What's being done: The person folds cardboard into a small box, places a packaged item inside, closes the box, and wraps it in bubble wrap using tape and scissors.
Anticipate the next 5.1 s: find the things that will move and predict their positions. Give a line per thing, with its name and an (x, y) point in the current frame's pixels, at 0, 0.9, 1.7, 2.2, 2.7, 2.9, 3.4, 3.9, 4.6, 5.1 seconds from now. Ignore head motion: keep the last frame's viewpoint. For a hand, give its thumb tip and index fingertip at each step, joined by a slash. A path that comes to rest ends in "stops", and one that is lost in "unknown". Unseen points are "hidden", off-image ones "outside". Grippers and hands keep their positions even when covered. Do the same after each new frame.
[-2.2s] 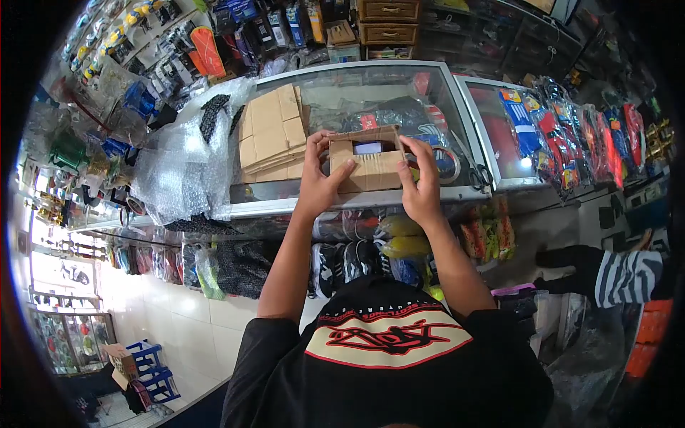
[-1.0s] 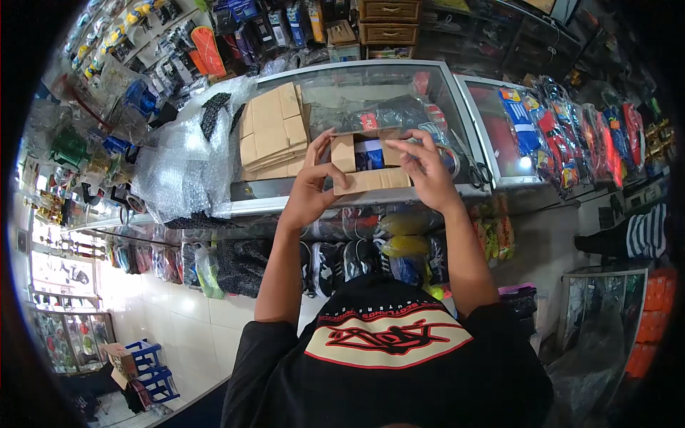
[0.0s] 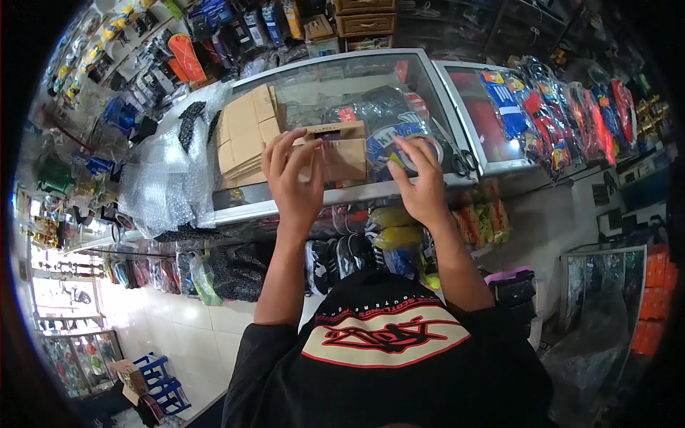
left hand: (315, 153)/(317, 142) (434, 171)/(432, 161) (417, 172)/(415, 160) (426, 179)/(423, 163) (420, 174)/(422, 165) (420, 173)/(419, 163) (420, 184)/(410, 138) (421, 194)/(424, 179) (418, 172)/(418, 159) (424, 174)/(422, 162)
right hand: (389, 165)/(394, 140) (451, 171)/(448, 166) (435, 168)/(428, 165) (429, 182)/(430, 172) (426, 187)/(429, 177) (427, 188)/(430, 177) (431, 187)/(427, 174) (427, 177)/(422, 165) (417, 189)/(420, 178) (431, 172)/(433, 156)

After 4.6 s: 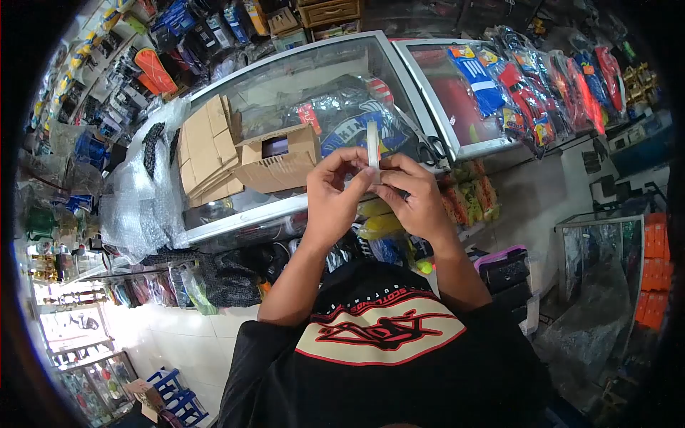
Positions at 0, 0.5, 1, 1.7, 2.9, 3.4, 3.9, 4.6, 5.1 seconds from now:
right hand: (372, 191)/(375, 178) (384, 172)/(385, 153) (378, 174)/(373, 151) (376, 179)/(369, 160) (376, 173)/(369, 161) stops

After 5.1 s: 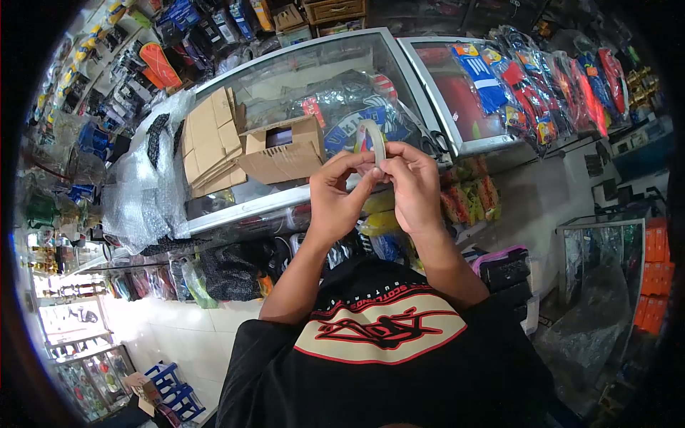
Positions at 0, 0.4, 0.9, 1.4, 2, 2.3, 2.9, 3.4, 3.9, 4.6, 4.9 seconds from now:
roll of clear tape: (371, 143) (372, 141) (374, 139) (371, 134) (376, 136) (380, 133) (387, 136) (397, 142) (386, 144) (395, 143) (397, 146)
left hand: (377, 175)/(376, 156) (377, 170)/(375, 152) (376, 168)/(374, 151) (378, 165)/(377, 145) (372, 157)/(371, 138) (372, 156)/(363, 136) (365, 152)/(365, 146) (370, 155)/(369, 147) (374, 162)/(358, 136) (370, 162)/(366, 150) (369, 163)/(368, 153)
right hand: (383, 162)/(370, 151) (385, 158)/(372, 144) (384, 156)/(370, 143) (382, 151)/(371, 139) (375, 164)/(375, 131) (380, 163)/(381, 139) (381, 166)/(384, 149) (381, 166)/(388, 144) (384, 173)/(380, 143) stops

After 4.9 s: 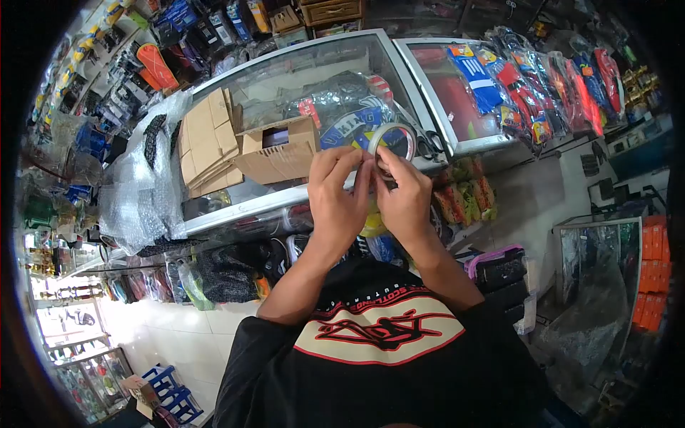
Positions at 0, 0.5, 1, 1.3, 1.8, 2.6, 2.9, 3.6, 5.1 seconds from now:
roll of clear tape: (393, 146) (394, 144) (366, 151) (389, 148) (386, 145) (394, 144) (377, 141) (386, 124) (362, 143)
black-handled scissors: (425, 135) (425, 135) (425, 135) (425, 135) (425, 135) (425, 135) (425, 135) hidden (403, 210)
strip of clear tape: hidden hidden hidden hidden hidden hidden hidden (335, 146) (345, 193)
left hand: (365, 162)/(363, 152) (376, 176)/(376, 165) (349, 142)/(350, 135) (355, 149)/(344, 117) (366, 155)/(343, 105) (374, 159)/(368, 123) (361, 145)/(346, 107) (345, 149)/(324, 122) (348, 199)/(320, 189)
right hand: (374, 170)/(378, 144) (380, 169)/(386, 139) (368, 178)/(371, 154) (372, 173)/(379, 157) (371, 176)/(377, 158) (379, 163)/(381, 146) (377, 159)/(379, 147) (380, 145)/(388, 130) (413, 220)/(395, 219)

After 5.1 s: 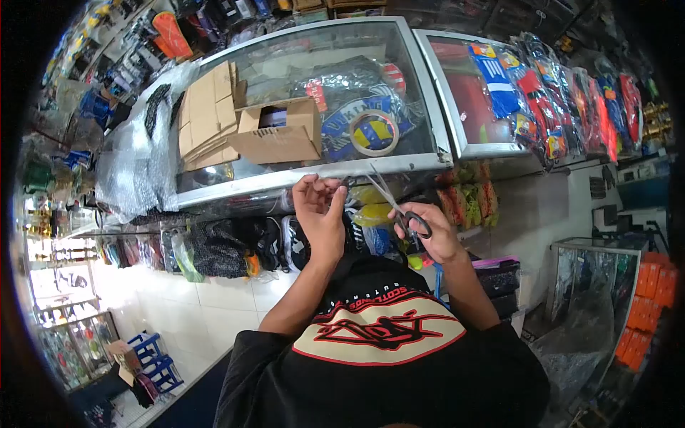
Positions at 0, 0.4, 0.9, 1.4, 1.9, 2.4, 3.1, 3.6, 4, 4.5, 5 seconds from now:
black-handled scissors: (399, 209) (383, 205) (380, 213) (386, 151) (354, 155) (307, 161) stops
strip of clear tape: (340, 183) (333, 185) (328, 184) (303, 179) (273, 167) (263, 157) (259, 152) (252, 150) (259, 146) (255, 115) (267, 113)
left hand: (342, 189)/(315, 175) (336, 188)/(315, 176) (326, 187)/(303, 176) (314, 185)/(278, 165) (280, 167)/(235, 143) (249, 160)/(224, 136) (251, 158)/(228, 138) (250, 158)/(220, 141) (251, 157)/(222, 143) (256, 134)/(215, 84) (266, 132)/(237, 85)
right hand: (407, 221)/(390, 216) (389, 214)/(376, 211) (385, 228)/(377, 214) (389, 163)/(395, 143) (320, 173)/(323, 140) (269, 159)/(272, 145) (271, 144)/(263, 139) (249, 151)/(252, 132) (269, 134)/(275, 125) (268, 127)/(247, 95) (278, 129)/(252, 91)

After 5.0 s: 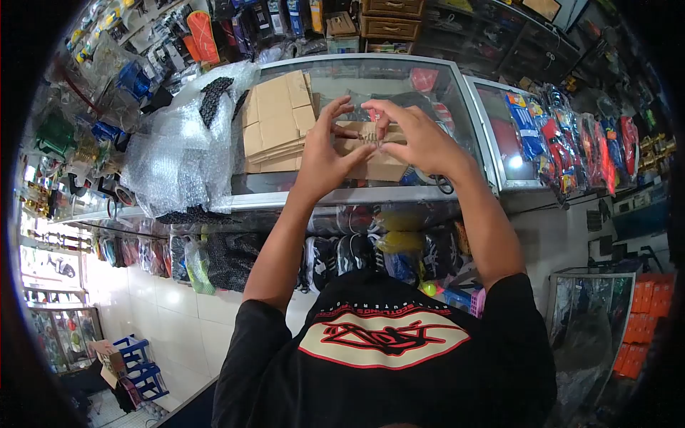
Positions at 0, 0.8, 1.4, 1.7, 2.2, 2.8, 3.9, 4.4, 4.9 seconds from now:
left hand: (371, 147)/(349, 96) (378, 154)/(356, 98) (380, 154)/(363, 86) (380, 154)/(361, 86) (376, 153)/(358, 111) (382, 153)/(372, 102) (380, 153)/(384, 115) (380, 152)/(381, 120) (381, 152)/(385, 122)
right hand: (384, 147)/(366, 106) (379, 138)/(378, 98) (371, 122)/(372, 107) (368, 119)/(370, 114) (393, 119)/(387, 116) (383, 120)/(380, 111) (401, 123)/(395, 119) (407, 126)/(400, 117) (389, 116)/(383, 112)

